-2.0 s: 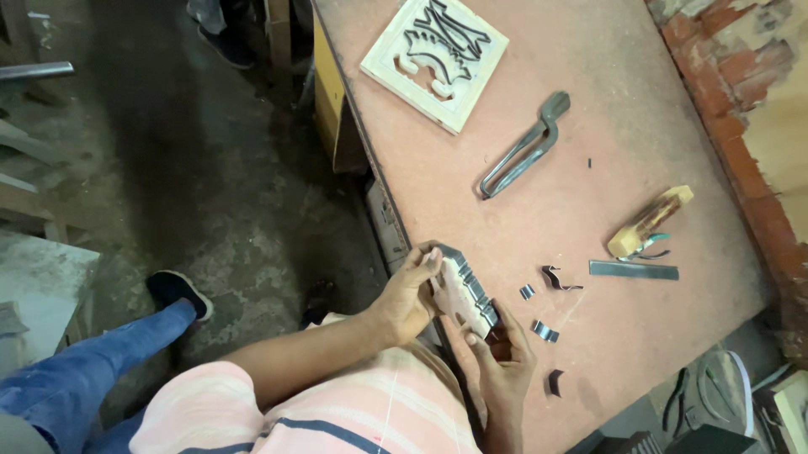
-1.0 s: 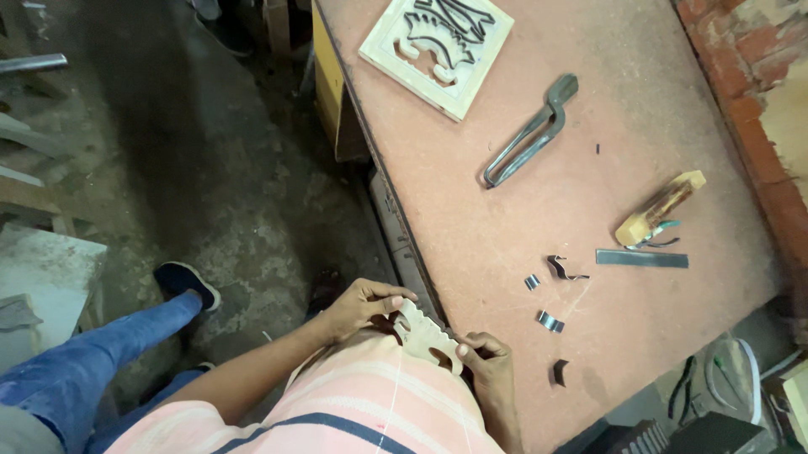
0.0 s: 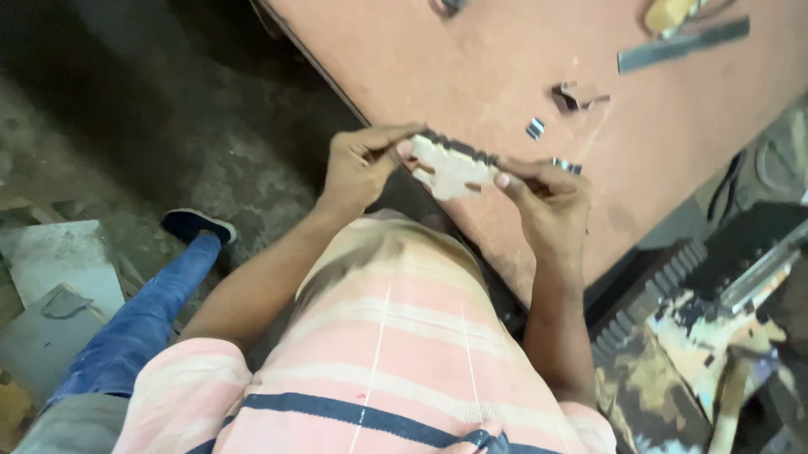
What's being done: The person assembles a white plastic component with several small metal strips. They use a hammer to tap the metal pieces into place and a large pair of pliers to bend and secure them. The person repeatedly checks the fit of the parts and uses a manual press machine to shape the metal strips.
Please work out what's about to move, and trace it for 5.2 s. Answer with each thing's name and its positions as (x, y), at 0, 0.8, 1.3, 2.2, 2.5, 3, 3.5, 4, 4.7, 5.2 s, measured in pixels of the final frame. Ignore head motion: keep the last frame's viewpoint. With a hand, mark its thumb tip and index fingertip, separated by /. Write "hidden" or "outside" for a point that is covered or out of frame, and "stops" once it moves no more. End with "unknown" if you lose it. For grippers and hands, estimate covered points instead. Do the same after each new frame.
white shaped cutout piece: (449, 168) (462, 178) (465, 186) (472, 189) (477, 183) (507, 241) (601, 355) outside outside outside
long bent metal strip: (457, 146) (476, 162) (481, 171) (489, 168) (498, 168) (488, 227) (609, 329) outside outside outside
wooden-handled hammer: (732, 391) (732, 391) (732, 391) (732, 391) (732, 391) (732, 391) (732, 391) (717, 423) outside outside
left hand: (409, 148)/(417, 131) (455, 229)/(452, 124) (456, 225)/(455, 131) (447, 223)/(461, 122) (455, 223)/(463, 119) (501, 205)/(528, 207) (646, 355)/(640, 349) outside outside outside
right hand: (504, 179)/(508, 164) (512, 194)/(507, 187) (456, 226)/(495, 171) (461, 221)/(507, 185) (465, 217)/(513, 187) (525, 272)/(495, 229) (584, 362)/(558, 331) (694, 416)/(720, 427) outside outside

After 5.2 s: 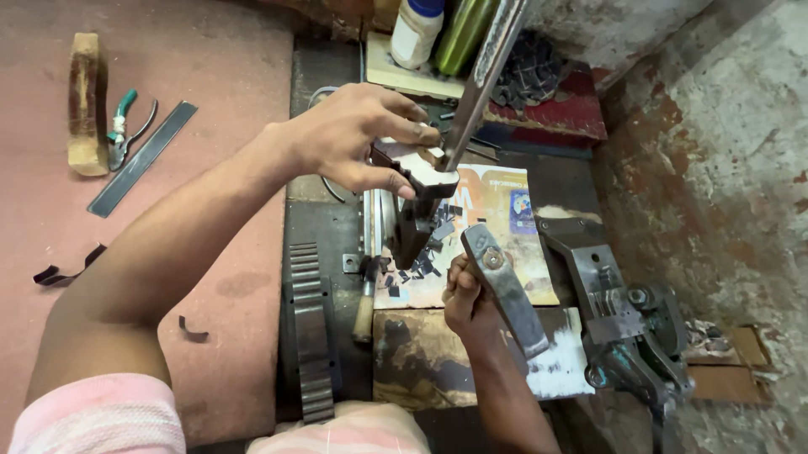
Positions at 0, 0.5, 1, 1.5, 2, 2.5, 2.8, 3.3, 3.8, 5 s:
white shaped cutout piece: (419, 165) (417, 174) (409, 175) (413, 335) (361, 365) (375, 345) (389, 308) (447, 185) (454, 180) (348, 359)
long bent metal strip: (417, 184) (414, 191) (405, 193) (411, 346) (371, 371) (389, 343) (402, 322) (455, 203) (459, 203) (322, 342)
wooden-handled hammer: (492, 284) (489, 250) (483, 254) (459, 347) (459, 347) (459, 347) (480, 333) (495, 288) (522, 289) hidden
left hand: (406, 201)/(432, 140) (405, 206)/(435, 148) (404, 207)/(425, 143) (404, 353)/(395, 309) (353, 385)/(356, 356) (383, 389)/(372, 357) (395, 343)/(402, 309) (434, 220)/(464, 192) (431, 217)/(467, 193) (314, 396)/(323, 364)
right hand: (462, 272)/(463, 266) (468, 242)/(463, 230) (484, 241)/(479, 261) (424, 344)/(436, 314) (390, 358)/(392, 329) (393, 350)/(407, 326) (448, 323)/(460, 303) (479, 299)/(500, 295) (492, 259)/(501, 252) (372, 346)/(360, 321)

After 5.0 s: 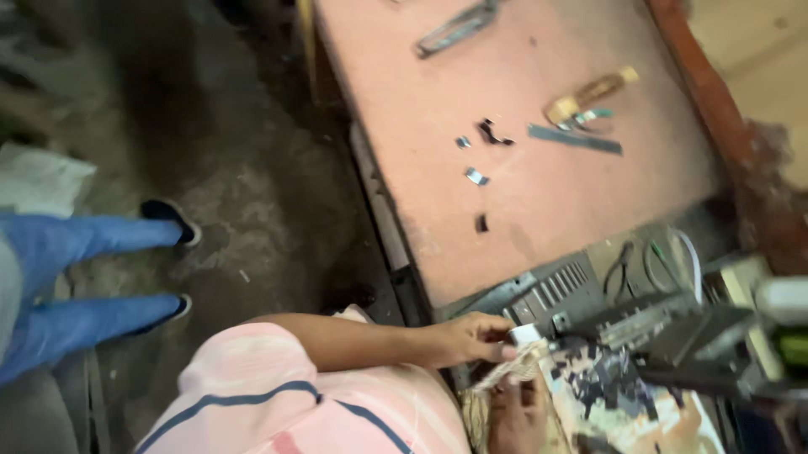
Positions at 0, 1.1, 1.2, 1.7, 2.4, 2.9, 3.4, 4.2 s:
white shaped cutout piece: (511, 363) (372, 169) (360, 138) (390, 101) (405, 143) (412, 144) (396, 134) (366, 137)
long bent metal strip: (520, 337) (372, 146) (359, 130) (385, 132) (423, 136) (428, 137) (405, 129) (371, 144)
left hand: (512, 353)/(521, 348) (366, 153)/(377, 152) (364, 131)/(373, 129) (365, 97)/(374, 95) (399, 131)/(419, 99) (408, 121)/(419, 102) (392, 118)/(404, 114) (378, 119)/(391, 114)
right hand: (511, 378)/(522, 358) (402, 195)/(434, 150) (414, 171)/(444, 121) (400, 122)/(412, 79) (413, 156)/(421, 148) (419, 155)/(421, 150) (396, 150)/(408, 138) (405, 129)/(408, 120)

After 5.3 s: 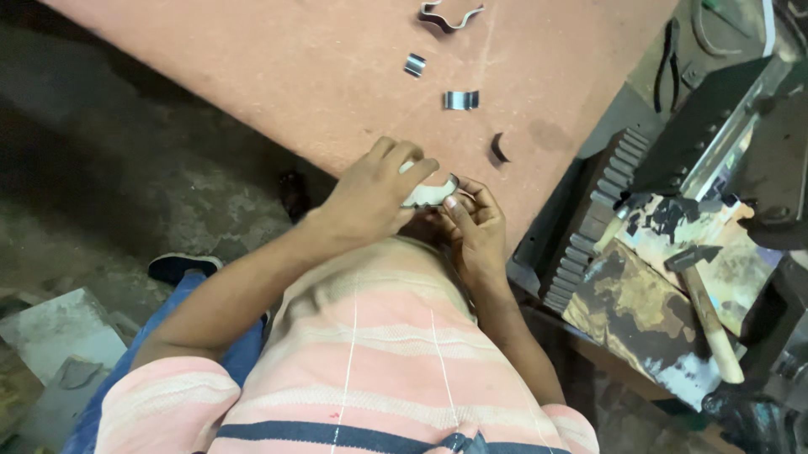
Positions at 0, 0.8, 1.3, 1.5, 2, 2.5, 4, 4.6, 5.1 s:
white shaped cutout piece: (427, 192) (425, 143) (416, 149) (420, 153) (422, 156) (422, 149) (448, 141) (412, 155) (418, 158)
long bent metal strip: (432, 206) (437, 175) (452, 180) (454, 183) (455, 185) (456, 188) (465, 174) (421, 164) (426, 165)
short curved dark metal strip: (499, 148) (492, 134) (516, 154) (523, 160) (538, 173) stops
short wavy shiny metal strip: (461, 100) (461, 100) (484, 110) (490, 117) (454, 181) hidden hidden hidden hidden
left hand: (411, 210)/(434, 166) (430, 179)/(447, 128) (440, 197)/(443, 169) (442, 197)/(445, 167) (442, 194)/(451, 155) (442, 188)/(455, 169) (450, 182)/(454, 173) (407, 185)/(405, 171) (415, 185)/(414, 167)
right hand: (449, 197)/(451, 178) (510, 147)/(505, 135) (495, 127)/(492, 110) (505, 130)/(503, 121) (471, 187)/(456, 173) (495, 183)/(498, 171) (714, 315)/(725, 315) (743, 349)/(751, 345) (794, 335)/(790, 346)

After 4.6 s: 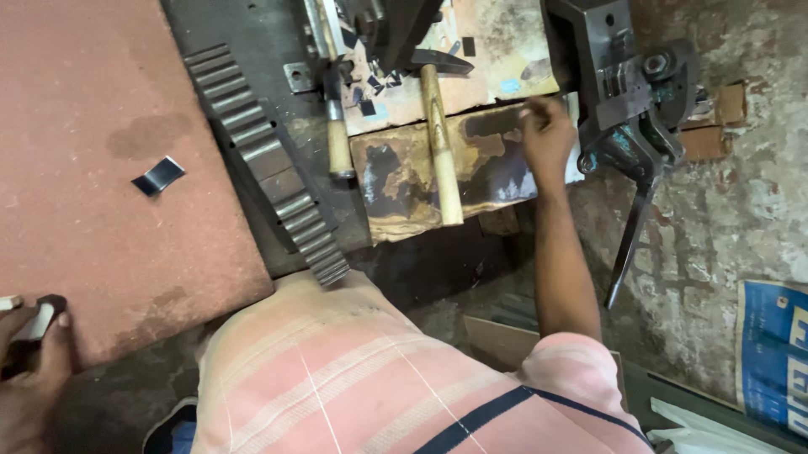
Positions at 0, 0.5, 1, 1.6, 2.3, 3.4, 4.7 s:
white shaped cutout piece: (19, 318) (34, 313) outside outside outside outside outside
long bent metal strip: (50, 305) (55, 301) (59, 305) (8, 319) outside outside (14, 317)
left hand: (59, 339)/(39, 333) (68, 328)/(41, 320) (66, 319)/(40, 319) (19, 329)/outside (9, 342)/outside (8, 335)/outside (22, 336)/(0, 322)
right hand: (526, 110)/(530, 97) (565, 39)/(574, 51) (475, 50)/(473, 40) (455, 39)/(453, 29) (4, 274)/outside (17, 272)/outside outside

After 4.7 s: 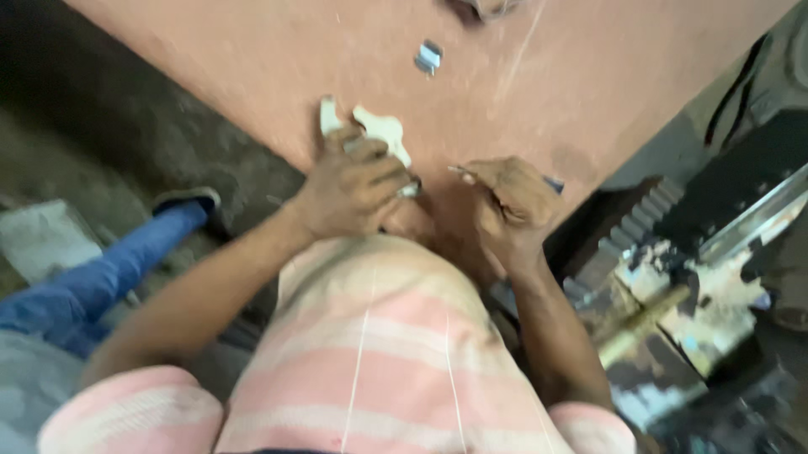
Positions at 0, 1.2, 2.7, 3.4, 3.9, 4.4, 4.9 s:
white shaped cutout piece: (376, 136) (195, 392) (295, 276) outside stops
long bent metal strip: (414, 189) hidden (474, 200) (241, 242) (137, 214) (113, 238) (102, 203)
left hand: (398, 199)/(406, 182) (423, 218)/(422, 207) (466, 194)/(464, 187) (232, 293)/(214, 269) (198, 226)/(210, 218) (159, 221)/(153, 208) (136, 185)/(129, 183)
right hand: (473, 180)/(469, 176) (459, 210)/(440, 206) (478, 209)/(483, 201) (259, 243)/(257, 208) (171, 273)/(127, 259) (322, 0)/outside (460, 12)/outside

